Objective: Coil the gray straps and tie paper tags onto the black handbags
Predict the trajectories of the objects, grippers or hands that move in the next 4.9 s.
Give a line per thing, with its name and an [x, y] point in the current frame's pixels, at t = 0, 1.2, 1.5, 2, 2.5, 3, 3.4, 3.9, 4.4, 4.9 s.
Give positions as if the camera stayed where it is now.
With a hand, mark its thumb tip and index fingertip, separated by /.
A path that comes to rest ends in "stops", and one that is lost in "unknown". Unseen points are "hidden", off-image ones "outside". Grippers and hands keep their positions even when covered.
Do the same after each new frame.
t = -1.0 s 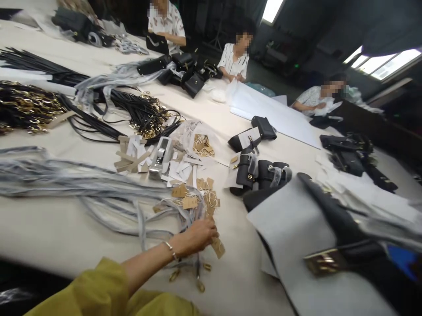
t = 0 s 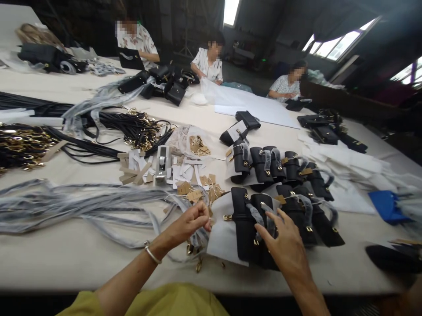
brown paper tag with string: [206, 215] [205, 262] [205, 277] hidden hidden hidden [327, 260] [300, 229] [292, 219] [286, 237]
left hand: [210, 216]/[205, 220] [232, 237]/[228, 244] [240, 248]/[231, 253] [305, 302]/[288, 294] [300, 238]/[301, 230] [289, 226]/[292, 230] [289, 216]/[287, 221] [292, 208]/[288, 213] [294, 227]/[298, 229] [279, 237]/[282, 240]
right hand: [257, 223]/[262, 214] [238, 245]/[240, 239] [258, 273]/[254, 247] outside [320, 250]/[309, 254] [293, 228]/[286, 230] [302, 232]/[290, 223] [305, 228]/[293, 222] [292, 221]/[300, 232] [297, 236]/[292, 234]

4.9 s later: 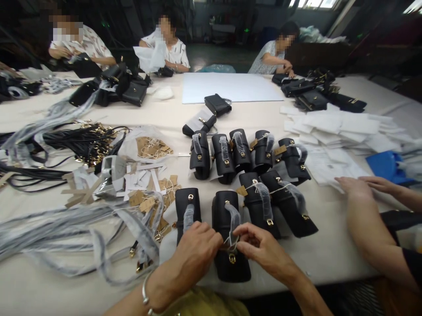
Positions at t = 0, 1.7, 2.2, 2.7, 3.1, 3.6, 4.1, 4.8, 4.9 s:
black handbag with wrapped handle: [230, 235] [237, 219] [220, 214] [228, 207] stops
brown paper tag with string: hidden hidden hidden hidden [64, 269] [88, 247] [95, 240] [183, 274] [196, 274]
left hand: [216, 248]/[219, 251] [132, 244]/[137, 242] [143, 217]/[147, 212] [140, 206]/[140, 206] [62, 258]/[72, 247] [87, 240]/[84, 240] [99, 234]/[97, 232] [161, 241]/[168, 236] [169, 230]/[178, 224]
right hand: [237, 242]/[235, 239] [240, 209]/[245, 216] [205, 218]/[221, 205] [216, 213]/[237, 196] [89, 265]/[117, 225] [47, 305]/[85, 281] outside/[107, 303] [190, 233]/[197, 230] [185, 227]/[194, 230]

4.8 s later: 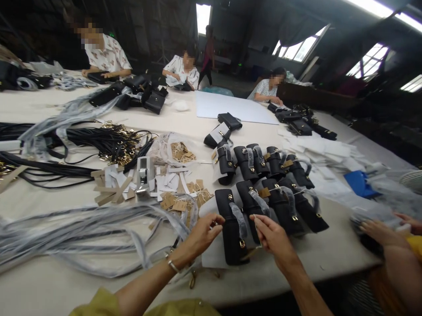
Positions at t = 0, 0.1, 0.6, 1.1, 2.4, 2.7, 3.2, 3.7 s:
brown paper tag with string: [249, 254] [259, 253] [253, 245] [247, 236] hidden hidden hidden hidden
left hand: [221, 229]/[225, 226] [226, 220]/[232, 215] [233, 215]/[234, 218] [231, 218]/[233, 211] [228, 200]/[225, 189] [229, 208]/[227, 187] [219, 202]/[232, 189] [228, 213]/[232, 203]
right hand: [251, 219]/[248, 220] [241, 216]/[243, 221] [234, 208]/[233, 221] [227, 214]/[229, 213] [230, 200]/[229, 202] [229, 206]/[226, 208] [236, 217]/[239, 208] [232, 227]/[233, 221]

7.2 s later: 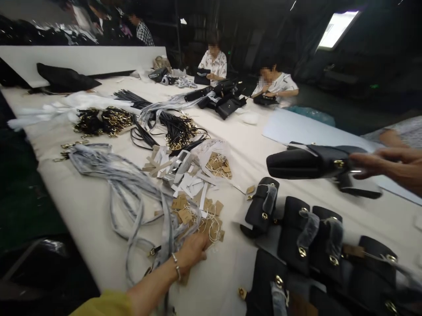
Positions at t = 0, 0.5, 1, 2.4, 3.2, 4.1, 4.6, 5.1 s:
brown paper tag with string: hidden hidden [185, 238] hidden hidden hidden hidden [205, 315]
left hand: [203, 257]/[204, 251] [218, 237]/[219, 234] [196, 223]/[193, 222] outside [212, 311]/[206, 313] outside unknown

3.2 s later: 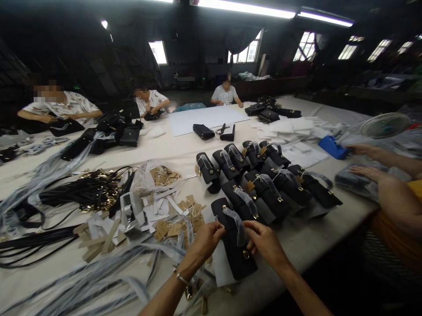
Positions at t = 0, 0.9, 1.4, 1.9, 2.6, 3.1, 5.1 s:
black handbag with white sheet: [232, 239] [232, 239] [232, 239] [232, 239] [232, 239] [232, 239] [203, 193]
brown paper tag with string: hidden hidden hidden [225, 235] [225, 217] hidden [188, 183]
left hand: [224, 229]/[225, 235] [223, 250]/[225, 239] unknown

